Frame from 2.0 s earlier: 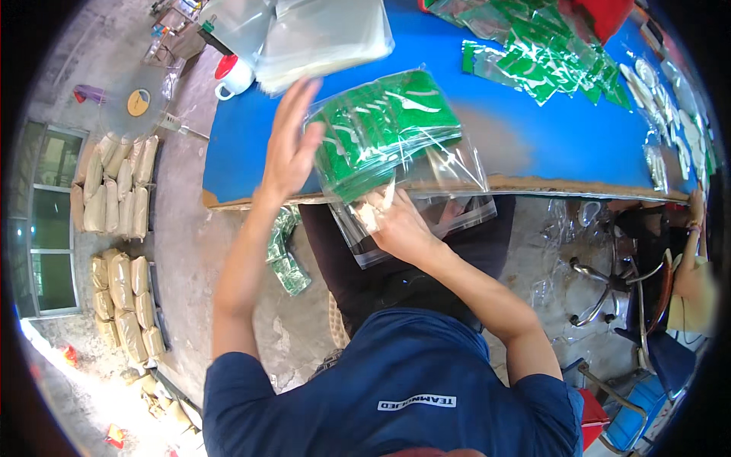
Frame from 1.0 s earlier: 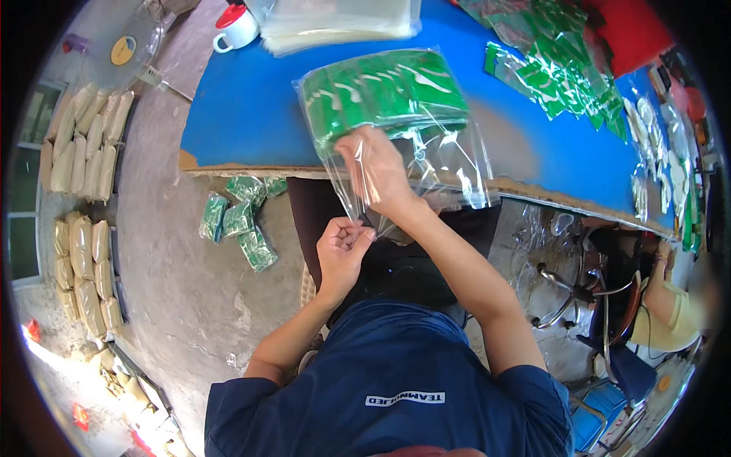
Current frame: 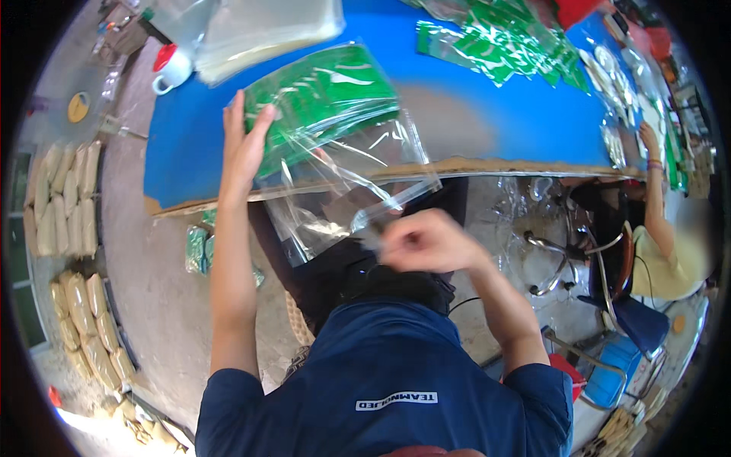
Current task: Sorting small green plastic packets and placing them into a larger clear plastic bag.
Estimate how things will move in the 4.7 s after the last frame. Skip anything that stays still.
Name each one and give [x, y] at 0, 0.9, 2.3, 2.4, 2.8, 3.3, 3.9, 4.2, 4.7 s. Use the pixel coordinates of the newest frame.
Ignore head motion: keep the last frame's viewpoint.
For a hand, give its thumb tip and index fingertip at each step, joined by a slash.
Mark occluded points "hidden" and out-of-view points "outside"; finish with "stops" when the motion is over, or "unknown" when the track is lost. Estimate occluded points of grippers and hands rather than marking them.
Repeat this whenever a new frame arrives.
clear plastic bag of green packets: [331, 131] [334, 124] [304, 87] [304, 84] [296, 94] [308, 122] [304, 125] [300, 134] [309, 171]
left hand: [270, 106]/[240, 93] [279, 220]/[286, 214] [174, 77]/[190, 68] [170, 71]/[185, 67] [185, 107]/[190, 106] [209, 144]/[224, 162] [187, 125]/[188, 123] [255, 119]/[225, 110] [272, 212]/[292, 208]
right hand: [393, 262]/[395, 256] [444, 176]/[433, 164] outside outside [405, 26]/[404, 44] [399, 90]/[396, 119] [382, 60]/[395, 61] [308, 107]/[338, 64] [353, 79]/[356, 96]

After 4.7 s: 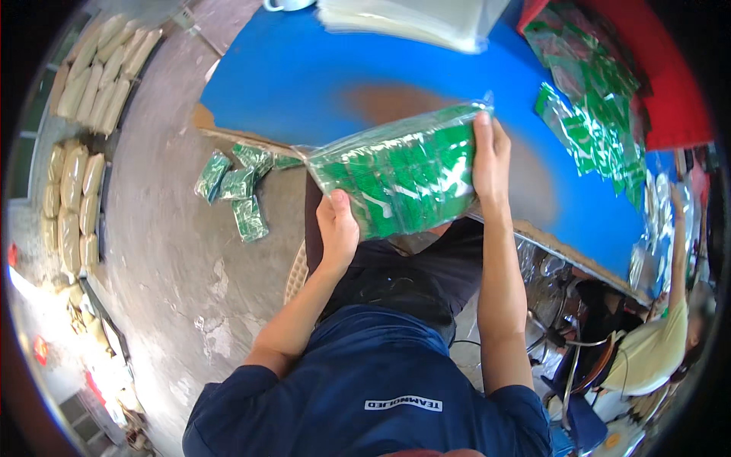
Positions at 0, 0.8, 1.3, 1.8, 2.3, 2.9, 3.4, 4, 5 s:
clear plastic bag of green packets: [400, 171] [162, 150] [258, 159] stops
red plastic bin: [634, 63] [634, 63] [634, 63] [634, 63] [634, 63] [634, 63] [634, 63] [669, 91] [664, 149]
left hand: [336, 189]/[351, 192] [172, 191]/[180, 175] [351, 222]/[332, 223] [326, 304]/[313, 303] [436, 261]/[423, 251] [460, 207]/[451, 198] [527, 23]/outside [536, 27]/outside [442, 209]/[443, 200]
right hand: [481, 111]/[467, 123] [449, 186]/[445, 184] [420, 195]/[420, 192] [451, 267]/[463, 262] [475, 253]/[482, 261] [456, 295]/[459, 297] [654, 158]/[658, 168] [659, 162]/[667, 170] [523, 165]/[545, 136]

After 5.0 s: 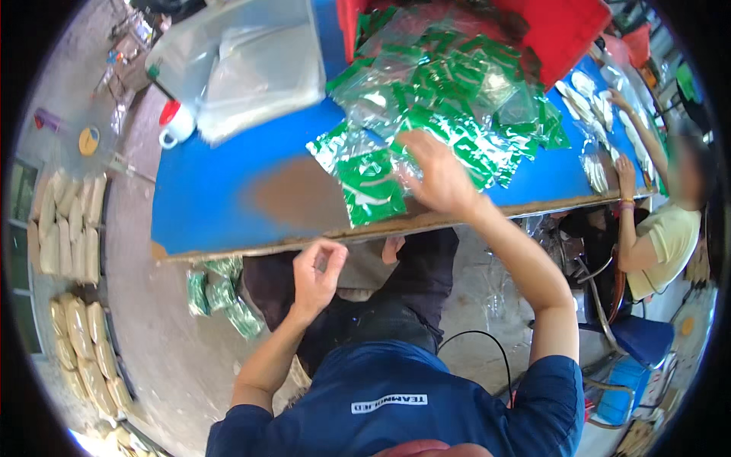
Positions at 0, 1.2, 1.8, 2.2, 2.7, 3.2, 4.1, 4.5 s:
stack of green packets: [371, 186] [305, 208] [325, 247] [313, 245] [315, 243] [317, 242] [330, 268] [295, 255]
small green packet: hidden [412, 182] [412, 182] [364, 203] hidden hidden hidden hidden
small green packet: hidden hidden hidden [436, 180] [437, 179] [355, 210] hidden hidden
small green packet: hidden hidden hidden hidden hidden [402, 147] [402, 147] [335, 205]
left hand: [348, 245]/[345, 238] [291, 244]/[299, 216] [313, 257]/[325, 245] [310, 257]/[319, 242] [322, 269]/[316, 245] [329, 262]/[329, 237] [326, 282]/[318, 258] [300, 280]/[301, 257]
right hand: [398, 167]/[405, 129] [343, 207]/[347, 208] [333, 285]/[336, 258] [356, 245]/[366, 220] [390, 208]/[417, 176] [377, 234]/[376, 226] [354, 240]/[355, 226] [343, 239]/[349, 220]

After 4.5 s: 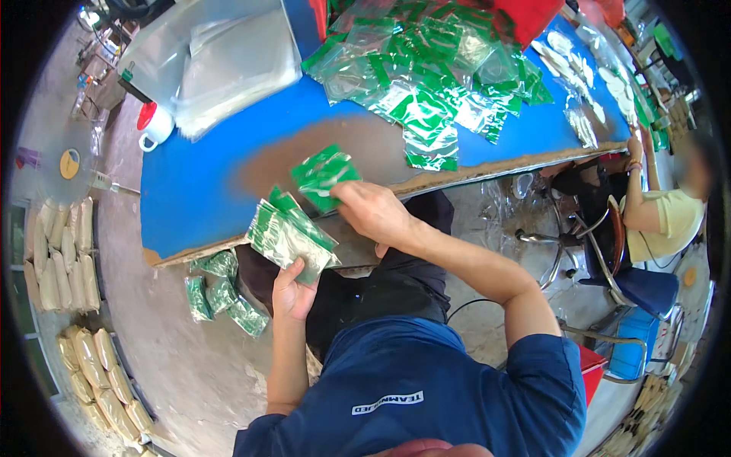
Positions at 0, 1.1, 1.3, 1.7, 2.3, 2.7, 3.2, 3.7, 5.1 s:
stack of green packets: [290, 235] [304, 219] [302, 233] [313, 238] [295, 242] [312, 221] [295, 227] [278, 232] [283, 239]
small green packet: [431, 146] [431, 138] [407, 173] [317, 217] hidden hidden hidden hidden hidden
small green packet: hidden hidden [422, 130] [422, 130] [396, 143] hidden hidden hidden hidden
small green packet: hidden hidden hidden hidden hidden hidden hidden [330, 65] [286, 173]
left hand: [299, 260]/[297, 237] [314, 242]/[299, 218] [305, 256]/[287, 231] [313, 256]/[293, 224] [299, 267]/[288, 241] [311, 247]/[308, 227] [296, 245]/[299, 227] [291, 252]/[282, 230] [293, 260]/[291, 236]
right hand: [338, 211]/[342, 190] [388, 150]/[418, 129] [390, 199]/[388, 174] [369, 248]/[340, 248] [369, 188]/[387, 159] [353, 134]/[362, 118] [332, 211]/[320, 192] [299, 182]/[304, 183] [318, 188]/[313, 174]

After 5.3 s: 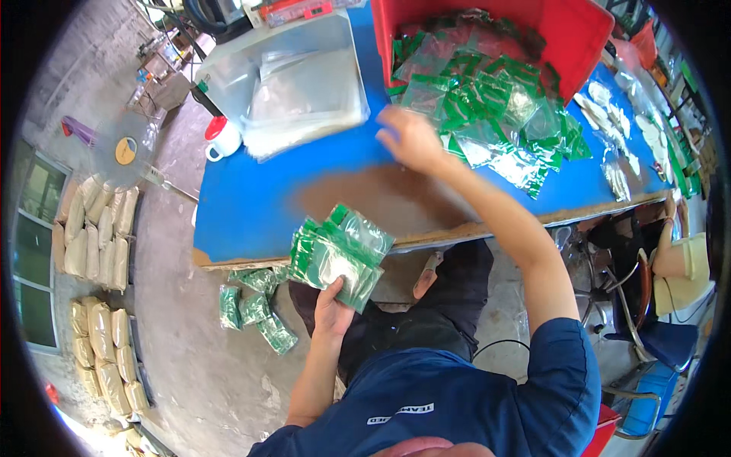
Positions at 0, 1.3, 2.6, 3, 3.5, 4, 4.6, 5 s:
stack of green packets: [337, 260] [336, 263] [329, 272] [307, 267] [306, 270] [318, 277] [329, 271] [344, 258]
small green packet: hidden hidden [368, 189] [368, 189] [324, 239] hidden hidden hidden
small green packet: hidden hidden [413, 130] [413, 130] [413, 130] [354, 219] hidden hidden
small green packet: hidden hidden [450, 170] [450, 170] [450, 170] [450, 170] [383, 225] [391, 206]
left hand: [340, 280]/[340, 260] [340, 290]/[344, 270] [327, 293]/[345, 265] [304, 293]/[316, 268] [311, 292]/[313, 275] [316, 307]/[328, 281] [319, 303]/[337, 283] [333, 293]/[350, 274]
right hand: [386, 143]/[389, 127] [372, 230]/[361, 214] [383, 229]/[384, 222] [349, 227]/[353, 228] [326, 231]/[339, 246] [373, 253]/[369, 226] [400, 253]/[395, 225] [414, 230]/[417, 225]

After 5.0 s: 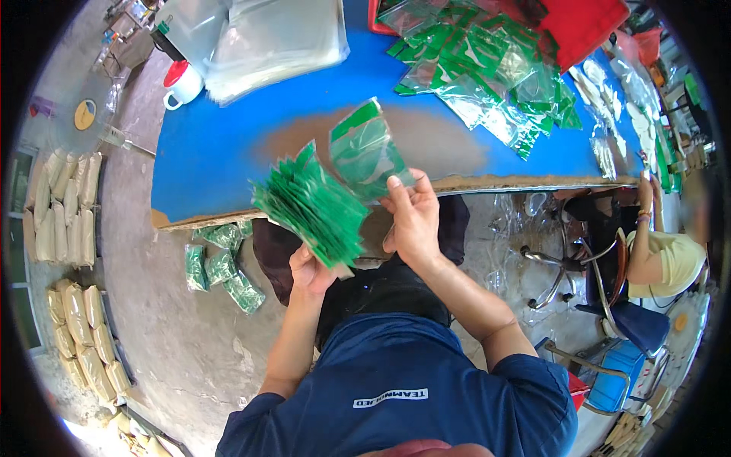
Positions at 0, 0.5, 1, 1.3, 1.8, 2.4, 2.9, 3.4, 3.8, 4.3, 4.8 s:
stack of green packets: [311, 210] [316, 209] [303, 214] [315, 209] [318, 228] [279, 226] [314, 212] [273, 221] [310, 192] [323, 175] [312, 214]
small green packet: hidden hidden hidden hidden [409, 142] [369, 160] [331, 168] hidden hidden hidden hidden
small green packet: hidden hidden hidden hidden [425, 78] [425, 78] [425, 78] [372, 135] [392, 124] [345, 184] hidden
small green packet: hidden hidden hidden hidden [508, 127] [508, 127] [508, 127] [508, 127] [508, 127] [508, 127] [378, 155]
left hand: [299, 250]/[318, 227] [305, 243]/[320, 220] [294, 251]/[310, 216] [311, 241]/[311, 213] [315, 254]/[327, 234] [278, 262]/[287, 238] [300, 246]/[321, 218] [263, 255]/[281, 231] [323, 210]/[315, 191] [345, 204]/[332, 181] [311, 246]/[313, 224]
right hand: [392, 180]/[394, 174] [398, 188]/[398, 177] [392, 192]/[395, 179] [378, 197]/[371, 205] [372, 201]/[369, 179] [351, 209]/[357, 174] [353, 197]/[349, 196] [382, 170]/[383, 124] [408, 153]/[411, 137] [354, 175]/[350, 166] [380, 180]/[381, 172]

